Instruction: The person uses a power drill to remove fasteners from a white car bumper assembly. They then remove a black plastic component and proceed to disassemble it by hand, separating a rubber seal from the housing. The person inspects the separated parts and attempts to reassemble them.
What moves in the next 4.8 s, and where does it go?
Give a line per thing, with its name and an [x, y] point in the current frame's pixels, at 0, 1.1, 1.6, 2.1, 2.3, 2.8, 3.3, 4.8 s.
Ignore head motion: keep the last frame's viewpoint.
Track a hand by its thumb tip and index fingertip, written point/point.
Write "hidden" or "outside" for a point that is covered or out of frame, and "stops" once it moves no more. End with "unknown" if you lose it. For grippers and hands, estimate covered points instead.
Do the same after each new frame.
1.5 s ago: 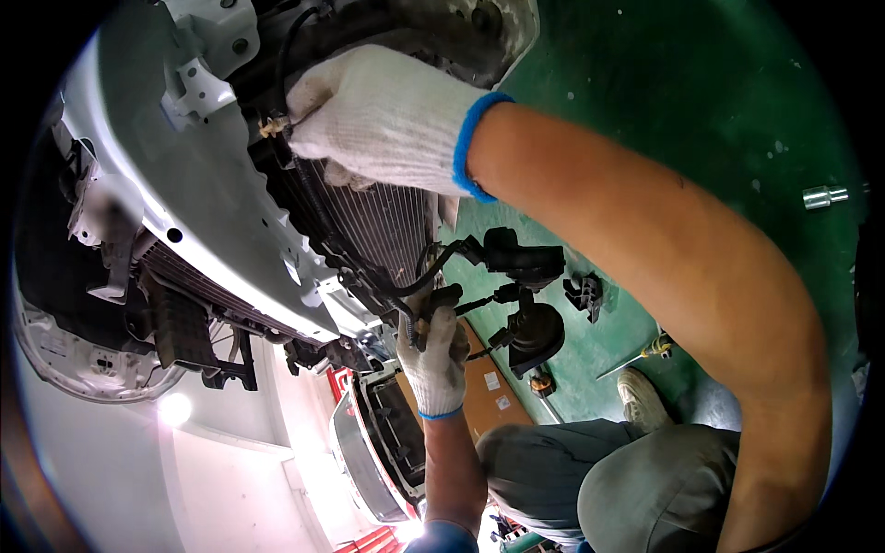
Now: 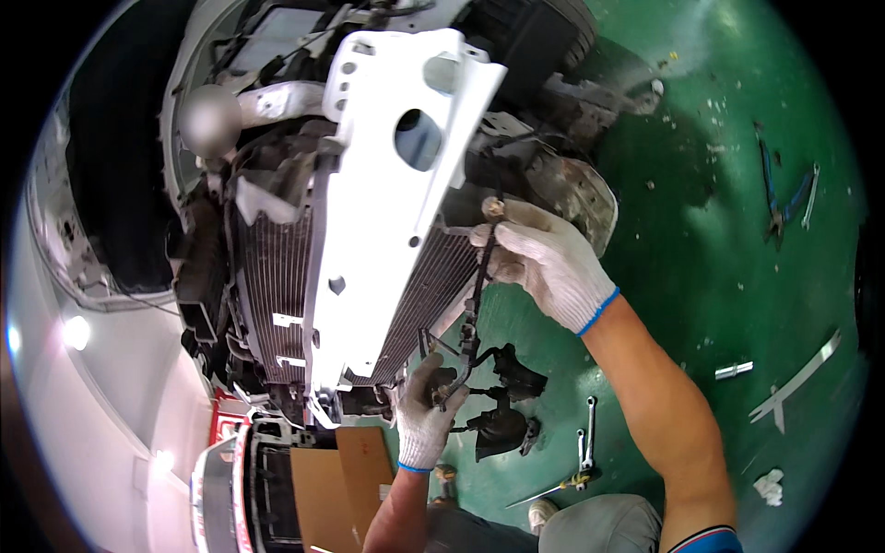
black wiring harness with two horns: [469, 340] [492, 306] [461, 319] [472, 302] [476, 300] [466, 302] [472, 300] [476, 305]
left hand: [463, 391]/[438, 359] [484, 359]/[461, 331] [471, 366]/[444, 341] [483, 358]/[449, 333] stops
right hand: [507, 223]/[489, 210] [499, 170]/[489, 171] [475, 182]/[470, 183] [482, 157]/[467, 155] [479, 160]/[464, 157] [474, 157]/[459, 166] [472, 152]/[461, 152] [468, 172]/[458, 177]

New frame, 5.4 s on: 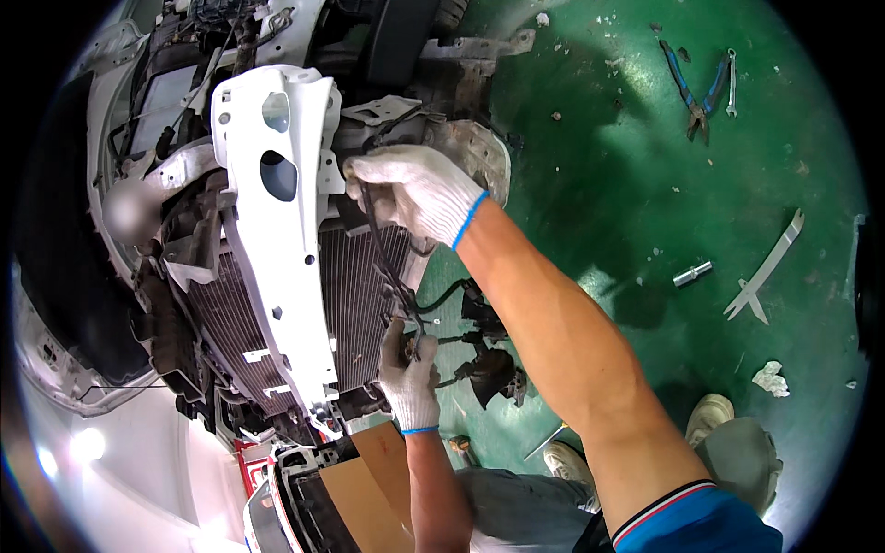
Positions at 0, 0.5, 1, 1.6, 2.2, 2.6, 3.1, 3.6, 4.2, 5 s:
black wiring harness with two horns: [402, 293] [401, 293] [392, 269] [387, 252] [393, 322] [383, 324] [401, 336] [372, 312] [355, 344] [317, 307]
left hand: [432, 342]/[399, 323] [432, 336]/[405, 323] [427, 361]/[412, 347] [422, 368]/[425, 358] [402, 364]/[375, 344] [400, 368]/[371, 346] [401, 381]/[371, 363] [368, 393]/[362, 376] [308, 389]/[318, 372] [298, 393]/[317, 367]
right hand: [358, 164]/[347, 173] [352, 154]/[344, 163] [330, 119]/[323, 141] [307, 138]/[313, 144] [396, 128]/[388, 140] [372, 196]/[369, 194] [387, 363]/[369, 338] [364, 349]/[348, 314] [363, 329]/[355, 317] [348, 311]/[333, 304]

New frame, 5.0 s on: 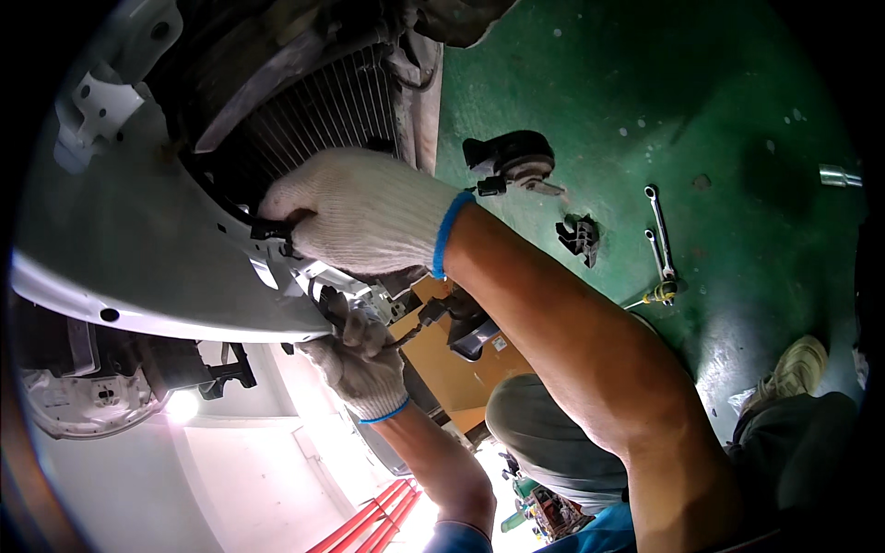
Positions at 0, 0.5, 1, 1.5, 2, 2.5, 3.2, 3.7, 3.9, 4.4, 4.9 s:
black wiring harness with two horns: [274, 231] [253, 223] [235, 221] [231, 213] [230, 217] [243, 225] [254, 243] [253, 242] [256, 240] [259, 227] [254, 241]
left hand: [296, 349]/[311, 299] [299, 354]/[316, 308] [313, 359]/[319, 308] [311, 358]/[318, 307] [311, 359]/[319, 303] [310, 353]/[314, 296] [294, 347]/[321, 300] [295, 348]/[321, 300] [297, 348]/[321, 290] [298, 338]/[320, 279] [299, 344]/[317, 299]
right hand: [309, 229]/[290, 222] [275, 226]/[273, 219] [244, 225]/[239, 213] [241, 229]/[237, 207] [245, 235]/[246, 216] [275, 229]/[280, 214] [168, 111]/[193, 95] [125, 133]/[144, 132] [122, 128]/[133, 123] [154, 113]/[157, 110] [143, 134]/[141, 109]

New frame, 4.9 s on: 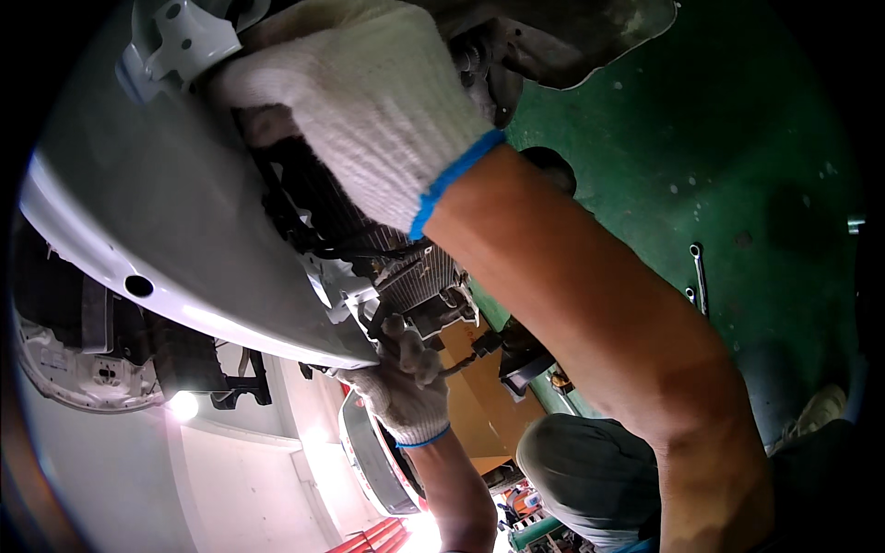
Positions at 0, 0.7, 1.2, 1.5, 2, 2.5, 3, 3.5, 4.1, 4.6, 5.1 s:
black wiring harness with two horns: [314, 249] [315, 246] [314, 247] [314, 243] [314, 247] [317, 245] [317, 246] [318, 259] [327, 259] [356, 239] [323, 248]
left hand: [335, 369]/[362, 325] [333, 373]/[360, 316] [335, 377]/[364, 323] [334, 374]/[362, 315] [341, 374]/[361, 314] [333, 373]/[374, 307] [335, 370]/[362, 315] [341, 379]/[361, 318] [345, 360]/[364, 314] [340, 335]/[364, 314] [342, 371]/[351, 327]
right hand: [219, 93]/[221, 67] [290, 19]/[292, 14] [293, 26]/[296, 33] [300, 22]/[292, 20] [324, 35]/[301, 23] [320, 7]/outside [309, 0]/outside [291, 64]/[325, 60] [174, 42]/[198, 25] [247, 33]/[249, 46] [304, 41]/[308, 40]

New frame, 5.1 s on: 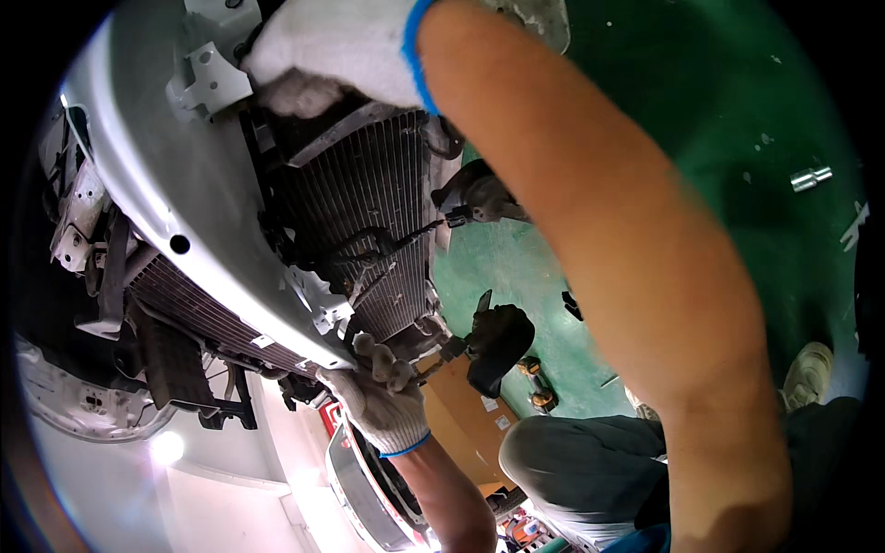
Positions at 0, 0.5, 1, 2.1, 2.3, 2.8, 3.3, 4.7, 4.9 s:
right hand: [290, 85]/[293, 84] [294, 110]/[293, 112] [295, 106]/[291, 110] [298, 110]/[281, 111] [256, 120]/[237, 114] [240, 114]/[257, 110] [234, 116]/[232, 122] [265, 153]/[237, 149] [263, 156]/[242, 155]

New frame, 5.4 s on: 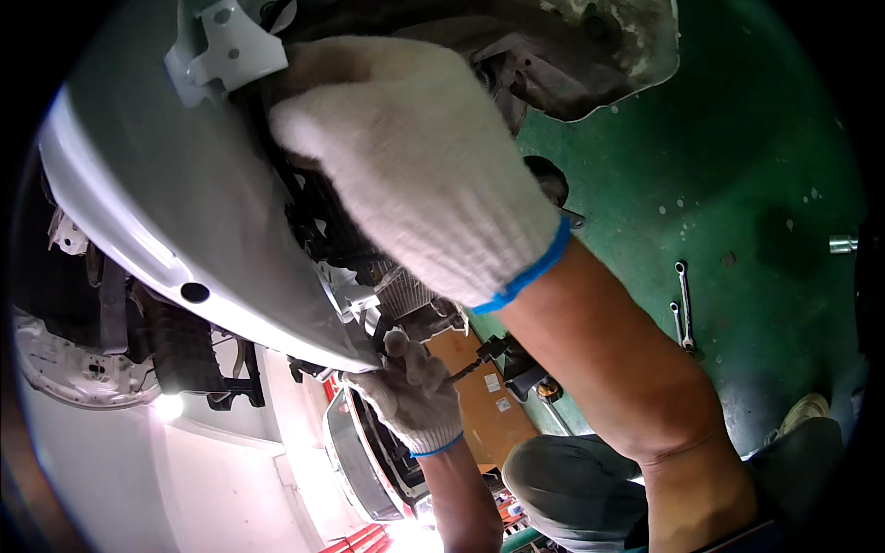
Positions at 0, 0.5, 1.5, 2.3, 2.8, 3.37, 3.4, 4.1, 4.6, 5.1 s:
black wiring harness with two horns: [321, 252] [327, 244] [318, 231] [334, 228] [331, 235] [330, 240] [331, 239] [326, 236] [328, 233] [321, 248]
left hand: [340, 375]/[363, 330] [335, 365]/[353, 316] [398, 374]/[369, 351] [413, 397]/[418, 377] [418, 392]/[426, 374] [430, 382]/[440, 366] stops
right hand: [284, 130]/[275, 138] [286, 157]/[272, 158] [436, 205]/[423, 194] [411, 234]/[403, 199] [409, 222]/[383, 217] [429, 208]/[399, 204] [428, 209]/[399, 205] [423, 218]/[389, 211] [427, 223]/[409, 207] [423, 222]/[388, 212]

